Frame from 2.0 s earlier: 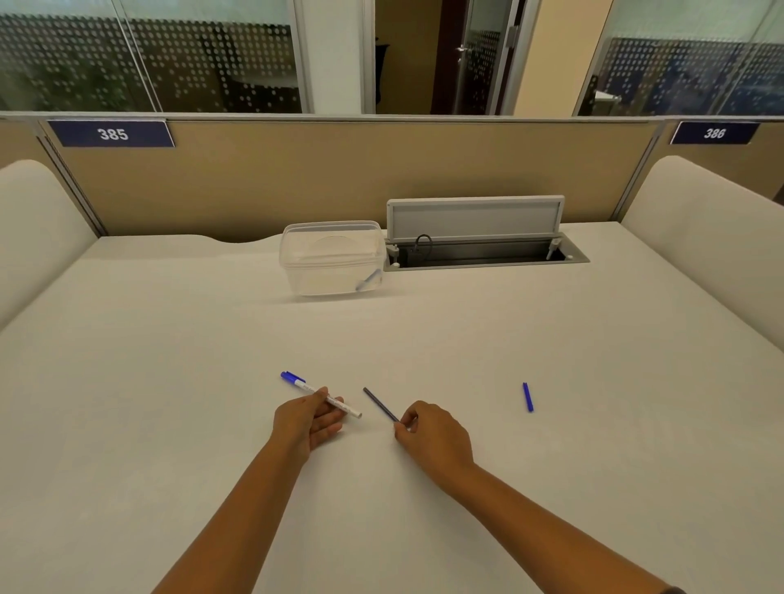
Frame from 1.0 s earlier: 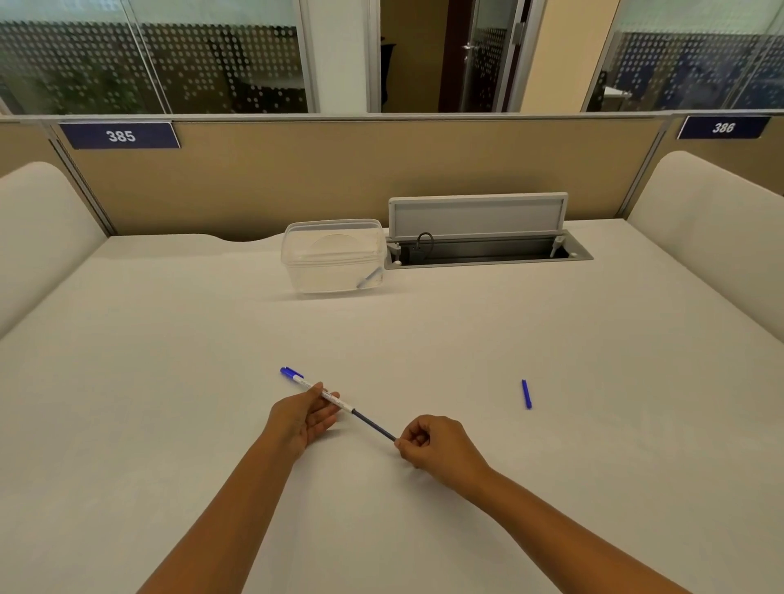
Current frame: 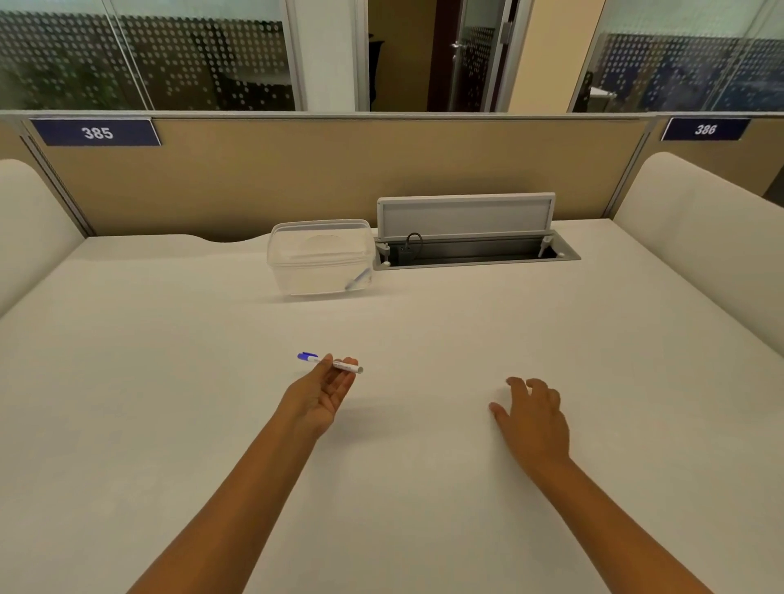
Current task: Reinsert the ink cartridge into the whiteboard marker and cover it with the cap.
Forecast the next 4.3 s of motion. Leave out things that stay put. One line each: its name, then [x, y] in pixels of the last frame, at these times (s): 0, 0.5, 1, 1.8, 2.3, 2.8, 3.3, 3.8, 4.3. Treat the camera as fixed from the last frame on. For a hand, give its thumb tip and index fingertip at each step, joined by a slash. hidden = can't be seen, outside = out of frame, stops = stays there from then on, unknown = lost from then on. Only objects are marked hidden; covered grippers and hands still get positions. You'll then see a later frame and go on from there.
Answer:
white pen barrel with blue cap: [331, 363] [338, 364] [335, 368] [342, 361] [359, 358] [361, 360] [363, 350] stops
small blue pen end cap: [496, 393] [477, 390] [391, 379] [402, 382] [411, 381] [421, 381] stops
left hand: [336, 357]/[341, 362] [343, 361]/[350, 365] [340, 363]/[349, 368] [352, 356]/[358, 358] [368, 356]/[373, 356] [369, 355]/[375, 357] [371, 346]/[375, 345] [366, 343]/[373, 341] [369, 339]/[376, 337]
right hand: [497, 400]/[513, 378] [484, 403]/[482, 394] [402, 393]/[395, 387] [398, 386]/[399, 370] [407, 380]/[413, 380] [415, 389]/[423, 384] [416, 376]/[418, 391] [412, 380]/[421, 376] [424, 370]/[421, 395]

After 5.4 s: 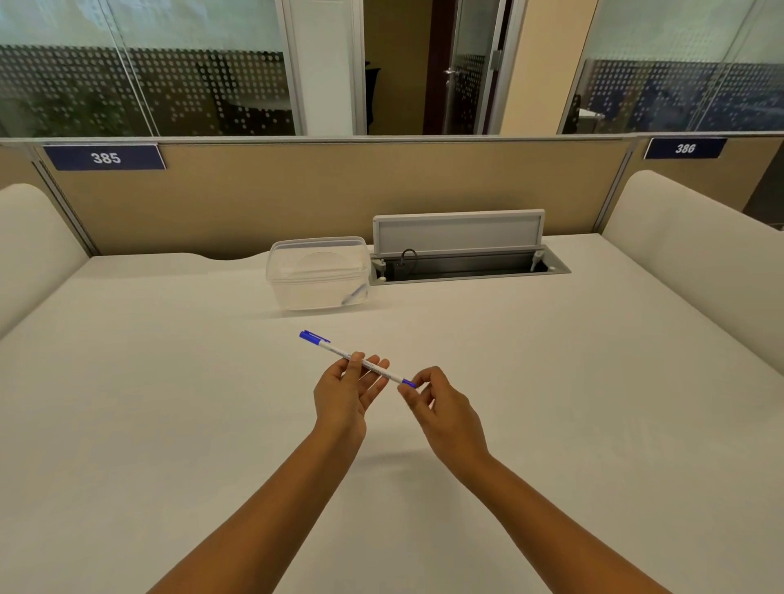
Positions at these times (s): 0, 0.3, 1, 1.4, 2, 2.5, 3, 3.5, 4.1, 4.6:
white pen barrel with blue cap: [353, 358] [355, 361] [351, 368] [352, 368] [354, 364] [359, 364] [356, 364] [362, 357] [357, 349] [367, 347]
small blue pen end cap: [413, 386] [409, 388] [404, 396] [407, 397] [413, 393] [411, 397] [408, 393] [408, 392] [397, 402] [408, 393]
left hand: [358, 353]/[364, 351] [359, 356]/[366, 354] [357, 365]/[363, 362] [357, 365]/[364, 362] [361, 361]/[367, 357] [364, 360]/[373, 358] [374, 359]/[376, 356] [373, 356]/[375, 360] [382, 350]/[394, 345] [383, 352]/[384, 349]
right hand: [404, 381]/[411, 389] [411, 378]/[411, 402] [406, 385]/[403, 407] [409, 386]/[408, 405] [404, 392]/[409, 400] [406, 399]/[414, 403] [406, 395]/[413, 410] [404, 396]/[407, 400] [401, 394]/[389, 423] [406, 397]/[405, 415]

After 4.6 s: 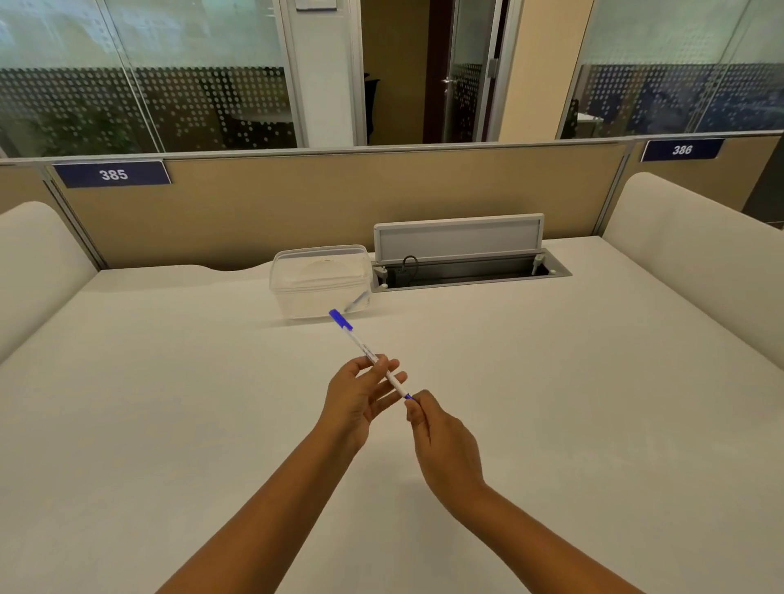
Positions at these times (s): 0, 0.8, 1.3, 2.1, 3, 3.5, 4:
white pen barrel with blue cap: [369, 353] [379, 348] [371, 359] [367, 361] [366, 368] [378, 374] [412, 387]
small blue pen end cap: [409, 398] [404, 401] [412, 403] [411, 396] [417, 402] [417, 428] hidden
left hand: [384, 358]/[386, 355] [385, 360]/[393, 352] [392, 367]/[401, 363] [377, 364]/[382, 363] [385, 371]/[389, 371] [396, 383]/[397, 383] [380, 407]/[377, 399]
right hand: [408, 402]/[407, 420] [408, 391]/[399, 421] [419, 397]/[412, 422] [417, 392]/[414, 416] [420, 398]/[415, 419] [409, 407]/[409, 406] [428, 424]/[431, 421]

